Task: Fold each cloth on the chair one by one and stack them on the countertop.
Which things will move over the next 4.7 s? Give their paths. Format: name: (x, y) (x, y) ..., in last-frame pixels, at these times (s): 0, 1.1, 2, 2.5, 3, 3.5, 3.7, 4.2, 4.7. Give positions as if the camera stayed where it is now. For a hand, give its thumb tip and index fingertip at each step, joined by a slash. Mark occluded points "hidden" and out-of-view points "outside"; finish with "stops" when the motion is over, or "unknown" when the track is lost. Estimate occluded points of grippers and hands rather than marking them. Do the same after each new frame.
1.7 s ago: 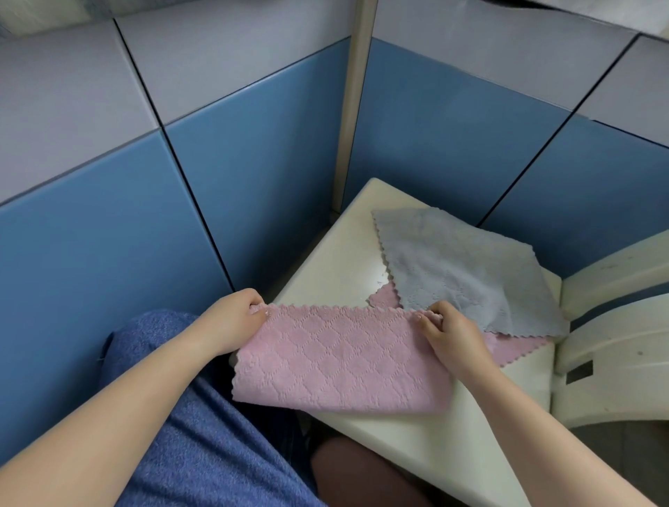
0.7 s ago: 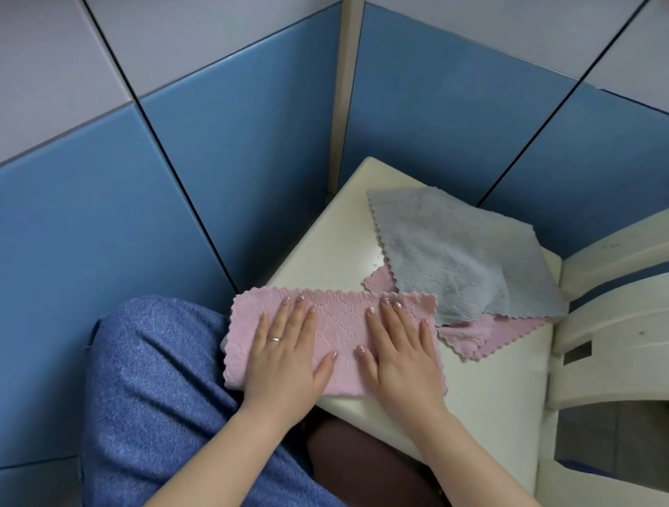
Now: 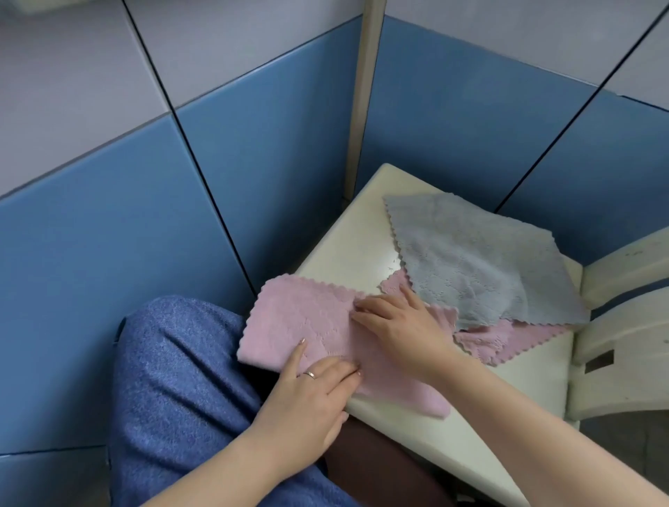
light pink cloth with mint backing: (343, 340) (344, 356) (349, 291) (345, 289) (349, 288) (341, 289) (340, 288) (324, 297) (289, 154)
left hand: (341, 428)/(356, 380) (301, 386)/(342, 361) (320, 291)/(313, 249) (317, 291)/(311, 261) (329, 289)/(331, 265) (336, 284)/(330, 250) (334, 281)/(316, 243) (301, 270)/(301, 248) (231, 113)/(206, 79)
right hand: (373, 330)/(355, 319) (393, 434)/(370, 363) (381, 274)/(387, 292) (378, 264)/(386, 286) (366, 270)/(366, 250) (345, 288)/(358, 252) (341, 284)/(364, 251) (356, 290)/(362, 293) (338, 109)/(336, 123)

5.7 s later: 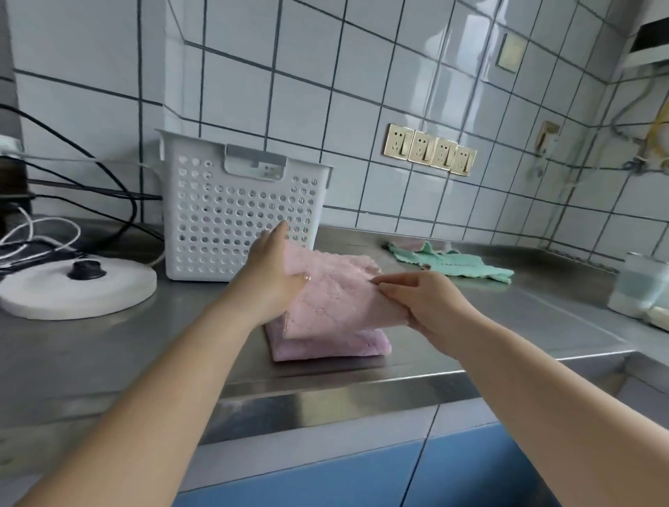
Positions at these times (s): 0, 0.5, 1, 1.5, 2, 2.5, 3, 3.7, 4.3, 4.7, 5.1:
light pink cloth with mint backing: (334, 295) (326, 311) (325, 334) (321, 320) (347, 334) hidden hidden hidden hidden hidden hidden
left hand: (308, 269)/(286, 213) (298, 288)/(288, 232) (315, 304)/(318, 289) (314, 310)/(296, 286) (503, 413)/(505, 414) outside outside outside outside (664, 501)/(662, 503) outside
right hand: (376, 289)/(369, 288) (363, 305)/(353, 302) (319, 300)/(300, 279) (324, 309)/(335, 293) (593, 406)/(564, 413) outside outside outside outside outside outside

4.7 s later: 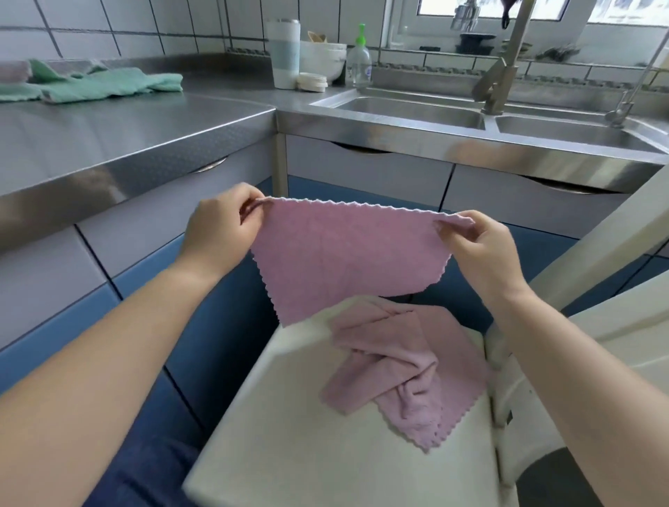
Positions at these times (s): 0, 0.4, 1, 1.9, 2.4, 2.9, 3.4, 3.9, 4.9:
purple and gray two-sided cloth: (350, 251) (295, 407) outside (305, 490) (303, 482) (319, 483) (303, 485) (270, 494) (228, 468)
left hand: (261, 201)/(264, 204) (232, 371)/(220, 386) (241, 455)/(227, 476) (255, 426)/(234, 443) (292, 454)/(295, 434) (304, 482)/(292, 447) outside outside/(277, 427) (274, 463)/(287, 452)
right hand: (440, 220)/(436, 224) (405, 365)/(392, 370) (409, 472)/(418, 496) (408, 438)/(410, 449) (367, 464)/(369, 436) (359, 486)/(377, 443) (348, 486)/(327, 460) (340, 469)/(318, 455) (328, 452)/(334, 465)

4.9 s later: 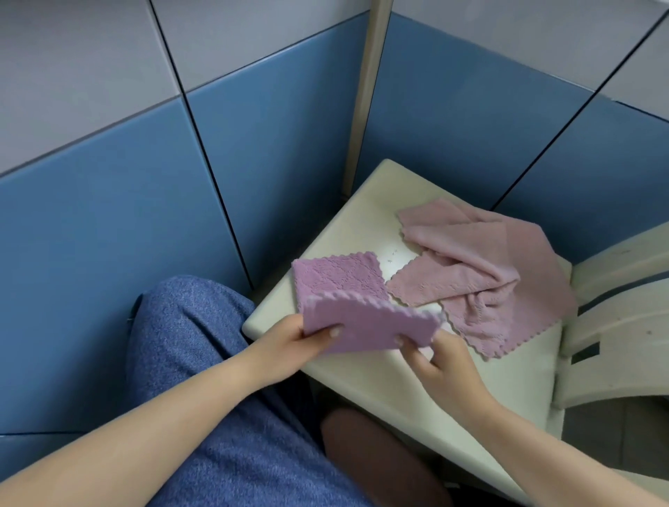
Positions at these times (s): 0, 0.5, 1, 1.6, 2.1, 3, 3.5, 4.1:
purple and gray two-sided cloth: (353, 308) (346, 294) (343, 298) (339, 295) (344, 300) (336, 181) hidden hidden
left hand: (340, 326)/(356, 320) (324, 302)/(327, 305) (310, 305)/(307, 312) (330, 303)/(318, 283) (325, 290)/(299, 253) (266, 166)/(244, 169) unknown
right hand: (398, 330)/(400, 343) (374, 282)/(390, 299) (371, 282)/(387, 293) (341, 300)/(339, 281) (359, 282)/(376, 253) (370, 127)/(365, 149) outside outside

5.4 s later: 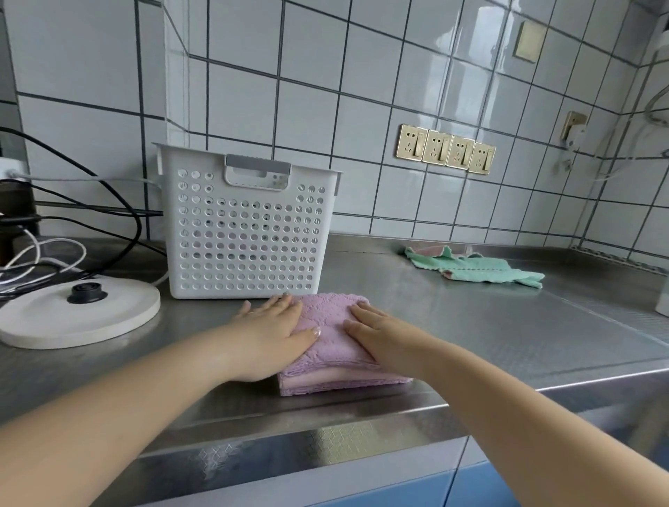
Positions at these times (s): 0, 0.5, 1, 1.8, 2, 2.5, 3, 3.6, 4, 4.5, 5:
purple and gray two-sided cloth: (332, 332) (319, 323) hidden hidden hidden hidden hidden hidden hidden hidden hidden
left hand: (316, 327)/(302, 293) (448, 332)/(454, 333) outside outside outside outside outside outside outside outside outside
right hand: (340, 319)/(347, 300) (508, 338)/(490, 346) outside unknown

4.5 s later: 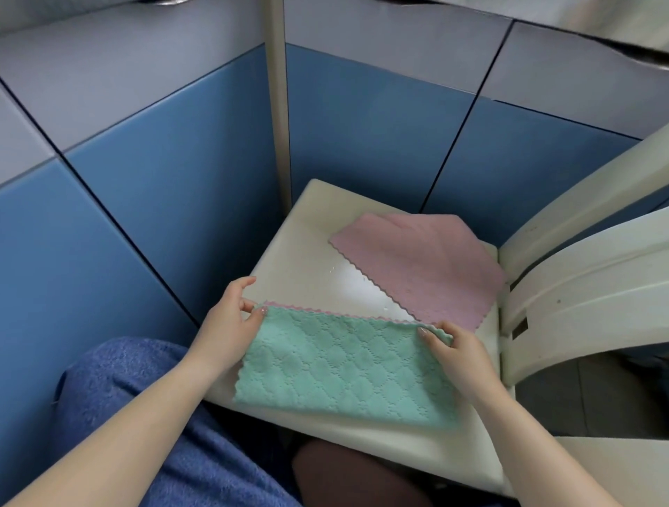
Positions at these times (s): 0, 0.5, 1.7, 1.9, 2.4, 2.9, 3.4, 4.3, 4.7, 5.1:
mint green and pink two-sided cloth: (347, 366) (347, 359) (356, 358) (352, 357) (335, 367) (328, 387) (331, 365) (334, 333) (340, 332) (330, 332)
left hand: (266, 304)/(255, 273) (275, 294)/(261, 268) (307, 356)/(294, 321) (330, 380)/(332, 342) (302, 439)/(313, 384) (278, 414)/(308, 366) (313, 402)/(328, 377) (305, 326)/(305, 299) (318, 328)/(319, 302) (319, 336)/(299, 309)
right hand: (418, 328)/(423, 340) (420, 321)/(429, 339) (406, 365)/(422, 322) (395, 363)/(396, 333) (383, 366)/(360, 343) (390, 439)/(359, 390) (373, 423)/(356, 406) (362, 315)/(363, 323) (356, 321)/(357, 298) (339, 337)/(347, 298)

